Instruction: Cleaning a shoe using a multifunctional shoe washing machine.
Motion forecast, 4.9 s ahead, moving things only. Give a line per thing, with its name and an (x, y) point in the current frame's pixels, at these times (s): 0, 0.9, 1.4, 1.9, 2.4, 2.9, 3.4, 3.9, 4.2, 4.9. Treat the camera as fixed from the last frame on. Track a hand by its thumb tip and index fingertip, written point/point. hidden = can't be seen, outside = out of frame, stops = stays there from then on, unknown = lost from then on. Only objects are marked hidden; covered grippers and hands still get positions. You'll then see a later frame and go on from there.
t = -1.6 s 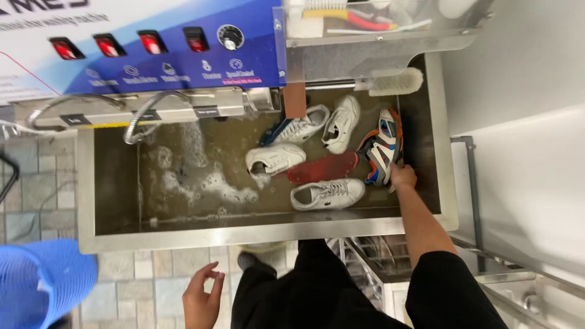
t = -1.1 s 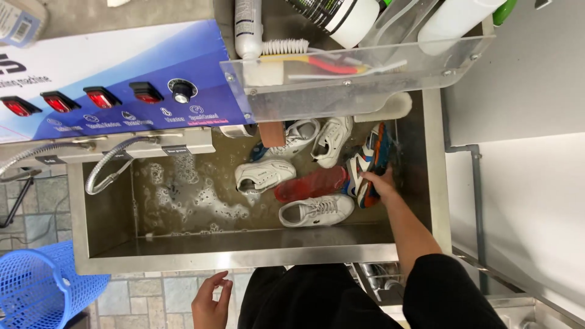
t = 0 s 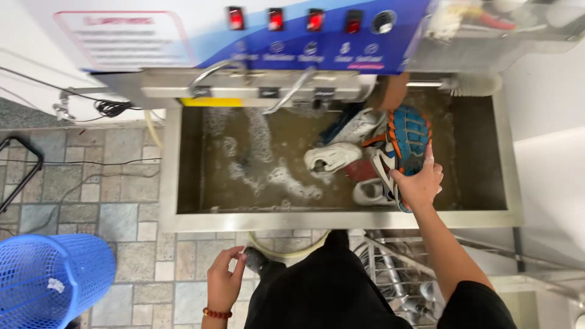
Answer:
blue, orange and white sneaker: (404, 155) (293, 176) (290, 161) (289, 164) (290, 165) (291, 170) stops
left hand: (244, 255)/(242, 248) (266, 151)/(279, 149) (273, 135)/(281, 127) (277, 127)/(284, 129) (278, 125)/(283, 129) (278, 128)/(285, 129) (272, 129)/(279, 133) (278, 128)/(284, 132) (281, 125)/(287, 127) (277, 133)/(289, 137)
right hand: (392, 174)/(431, 145) (294, 208)/(310, 172) (280, 193)/(305, 156) (270, 188)/(301, 161) (268, 183)/(297, 150) (270, 178)/(297, 147) (270, 173)/(298, 140) (275, 176)/(303, 150) (274, 174)/(303, 149) (276, 183)/(305, 156)

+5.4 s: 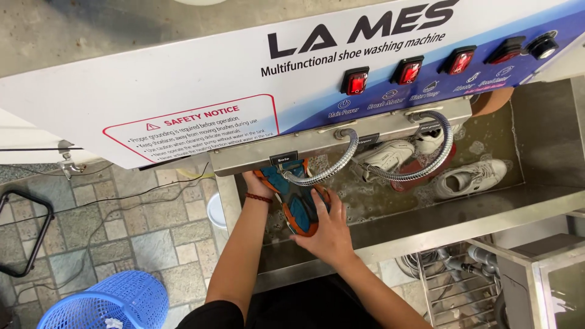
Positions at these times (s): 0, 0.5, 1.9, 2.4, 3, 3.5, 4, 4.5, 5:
blue, orange and white sneaker: (295, 194) (297, 202) (293, 192) (291, 197) (292, 178) (288, 204) (289, 204) (297, 205) (291, 182)
left hand: (247, 155)/(260, 150) (251, 166)/(265, 164) (248, 147)/(261, 139) (257, 140)/(270, 134) (257, 156)/(270, 153) (261, 151)/(274, 148) (257, 152)/(271, 151) (259, 158)/(270, 154) (244, 134)/(259, 126)
right hand: (293, 239)/(316, 189) (298, 252)/(317, 208) (312, 223)/(330, 194) (294, 252)/(333, 196) (281, 211)/(314, 175) (284, 263)/(318, 211) (292, 271)/(326, 216) (308, 269)/(325, 205) (289, 221)/(311, 173)

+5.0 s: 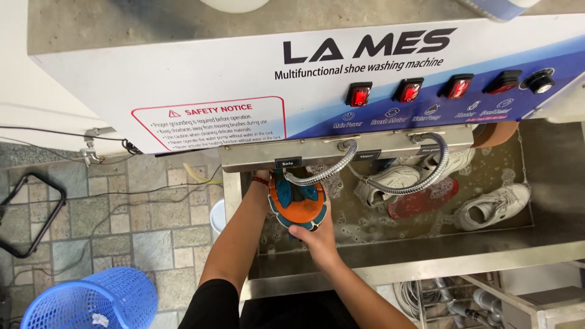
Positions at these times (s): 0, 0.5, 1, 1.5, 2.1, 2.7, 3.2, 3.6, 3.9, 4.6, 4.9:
blue, orange and white sneaker: (296, 192) (288, 181) (287, 182) (287, 184) (286, 188) (291, 190) (289, 196) (287, 194) (285, 190) (296, 186) (292, 188)
right hand: (290, 228)/(316, 185) (282, 199)/(301, 175) (280, 199)/(297, 176) (281, 182)/(291, 169) (287, 189)/(296, 170) (294, 180)/(303, 166) (292, 184)/(303, 171) (294, 189)/(303, 173) (303, 191)/(304, 183) (310, 181)/(308, 164) (305, 183)/(304, 164)

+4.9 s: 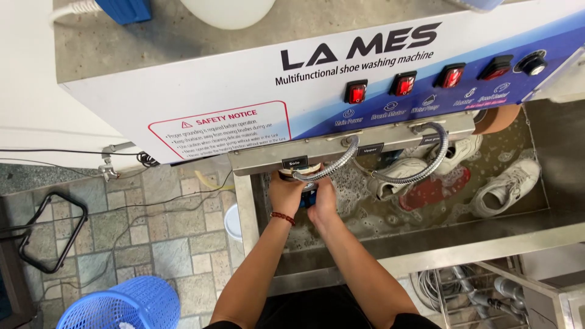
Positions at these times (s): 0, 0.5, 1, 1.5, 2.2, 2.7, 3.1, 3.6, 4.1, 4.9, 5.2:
blue, orange and white sneaker: (304, 183) (303, 182) (304, 179) (305, 179) (301, 180) (305, 183) (310, 183) (312, 185) (310, 187) (319, 199) (325, 192)
left hand: (305, 179)/(288, 171) (314, 182)/(287, 165) (312, 177)/(288, 161) (271, 170)/(287, 163) (279, 162)/(287, 155) (271, 163)/(283, 155) (280, 167)/(292, 163) (293, 167)/(294, 161) (297, 184)/(290, 159) (276, 174)/(293, 171) (279, 154)/(292, 146)
right hand: (317, 176)/(314, 159) (317, 183)/(315, 165) (317, 176)/(316, 156) (325, 174)/(321, 155) (321, 182)/(314, 175) (321, 172)/(311, 170) (326, 169)/(317, 168) (327, 165)/(315, 165) (334, 186)/(323, 184) (351, 208)/(342, 192) (353, 202)/(342, 184)

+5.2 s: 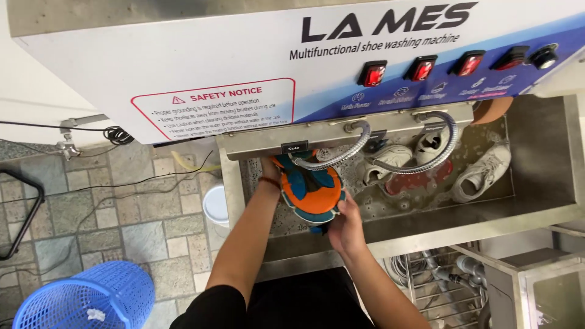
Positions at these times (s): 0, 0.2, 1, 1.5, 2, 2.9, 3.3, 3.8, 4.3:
blue, orange and white sneaker: (310, 187) (295, 180) (308, 195) (308, 191) (305, 195) (311, 202) stops
left hand: (262, 144)/(276, 136) (261, 135)/(276, 127) (263, 142)/(281, 138) (265, 140)/(275, 137) (262, 142)/(273, 140) (266, 147)/(275, 143) (268, 145)/(276, 141) (270, 151)/(273, 146) (273, 156)/(281, 153)
right hand: (341, 203)/(330, 181) (319, 191)/(314, 171) (338, 224)/(332, 200) (301, 236)/(342, 191) (311, 245)/(338, 199) (324, 247)/(343, 198) (329, 248)/(342, 205) (330, 251)/(345, 205) (322, 253)/(345, 206)

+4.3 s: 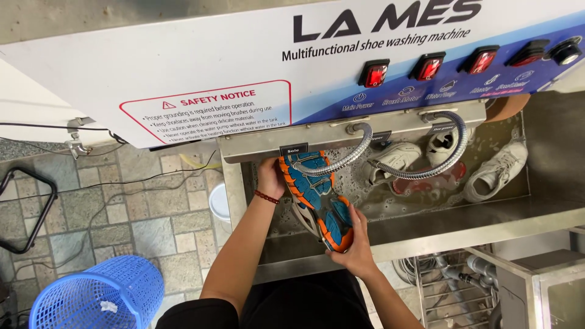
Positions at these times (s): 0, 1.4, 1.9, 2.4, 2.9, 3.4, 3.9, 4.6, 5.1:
blue, orange and white sneaker: (315, 198) (314, 201) (308, 201) (315, 172) (311, 169) (311, 163) (306, 170) (305, 174) (314, 164)
left hand: (276, 152)/(285, 149) (261, 156)/(268, 148) (250, 150)/(261, 143) (237, 144)/(252, 131) (238, 150)/(250, 139) (245, 145)/(254, 133) (237, 155)/(246, 143) (245, 164)/(247, 150) (244, 143)/(257, 132)
right hand: (328, 251)/(351, 203) (334, 254)/(359, 195) (326, 253)/(351, 193) (377, 161)/(365, 149) (372, 143)/(352, 136) (376, 141)/(361, 134) (372, 128)/(352, 124) (371, 145)/(350, 140) (377, 142)/(363, 139)

